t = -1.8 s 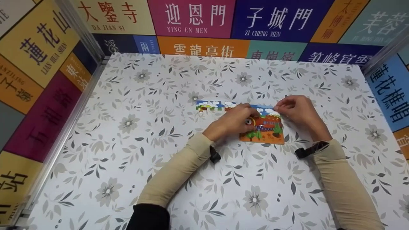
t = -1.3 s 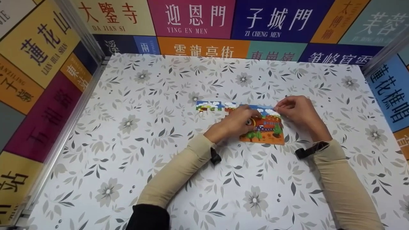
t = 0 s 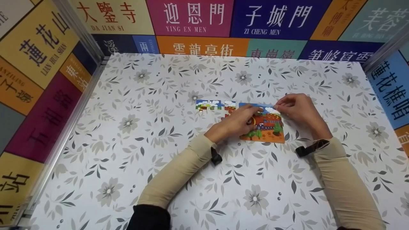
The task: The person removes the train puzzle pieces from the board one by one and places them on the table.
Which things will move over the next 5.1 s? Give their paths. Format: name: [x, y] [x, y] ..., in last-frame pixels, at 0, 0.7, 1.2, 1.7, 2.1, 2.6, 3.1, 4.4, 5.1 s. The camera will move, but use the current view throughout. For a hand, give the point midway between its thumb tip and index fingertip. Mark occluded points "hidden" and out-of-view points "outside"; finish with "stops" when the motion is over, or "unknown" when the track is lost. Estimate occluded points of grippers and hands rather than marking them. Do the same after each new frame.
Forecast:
red train body puzzle piece: [261, 122] [261, 120] [260, 118] [258, 120] [255, 119] [245, 108] [229, 108] [216, 118] hidden
left hand: [264, 115] [264, 115] [265, 117] [260, 117] [261, 110] [252, 103] [232, 103] [219, 117] [242, 119]

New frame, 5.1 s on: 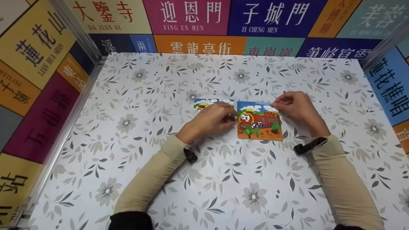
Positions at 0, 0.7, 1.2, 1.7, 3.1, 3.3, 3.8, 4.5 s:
train face puzzle piece: [245, 119] [245, 119] [246, 119] [245, 119] [214, 108] [210, 108] [201, 112] [200, 116]
left hand: [240, 117] [250, 116] [249, 116] [248, 117] [217, 106] [213, 107] [203, 112] [201, 115]

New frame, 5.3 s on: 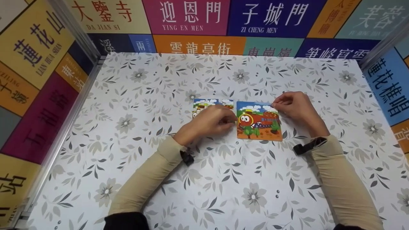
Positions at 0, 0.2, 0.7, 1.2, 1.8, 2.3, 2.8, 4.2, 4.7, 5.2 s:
orange corner puzzle piece with cactus: [274, 133] [274, 133] [274, 133] [274, 133] [274, 132] [273, 131] [273, 131] [239, 119] [229, 127] [228, 130]
left hand: [239, 120] [253, 126] [273, 132] [276, 128] [277, 127] [278, 128] [277, 125] [243, 116] [234, 125] [233, 128]

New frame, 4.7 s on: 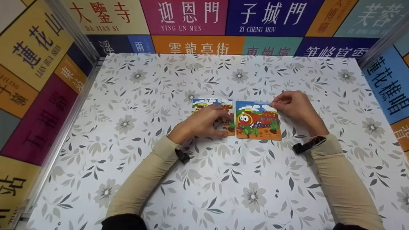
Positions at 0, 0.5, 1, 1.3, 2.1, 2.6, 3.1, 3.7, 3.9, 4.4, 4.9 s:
orange edge puzzle piece with greenery: [259, 132] [259, 132] [259, 132] [259, 132] [259, 132] [259, 132] [259, 132] [258, 130] [252, 122] [232, 121] [217, 125]
left hand: [233, 124] [232, 127] [235, 125] [244, 124] [262, 130] [263, 127] [262, 130] [259, 125] [254, 121] [235, 118] [221, 122]

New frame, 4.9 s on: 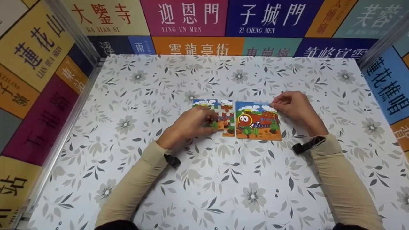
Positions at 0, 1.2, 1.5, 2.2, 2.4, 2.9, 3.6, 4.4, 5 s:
left hand: [221, 122] [217, 129] [217, 129] [242, 127] [250, 129] [254, 124] [254, 123] [253, 126] [249, 122]

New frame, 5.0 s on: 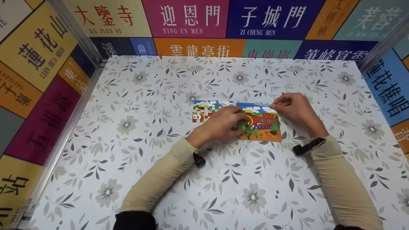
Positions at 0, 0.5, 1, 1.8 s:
orange corner puzzle piece with green bush: [243, 127] [231, 119] [217, 119] [202, 128]
left hand: [250, 123] [239, 116] [224, 115] [210, 123]

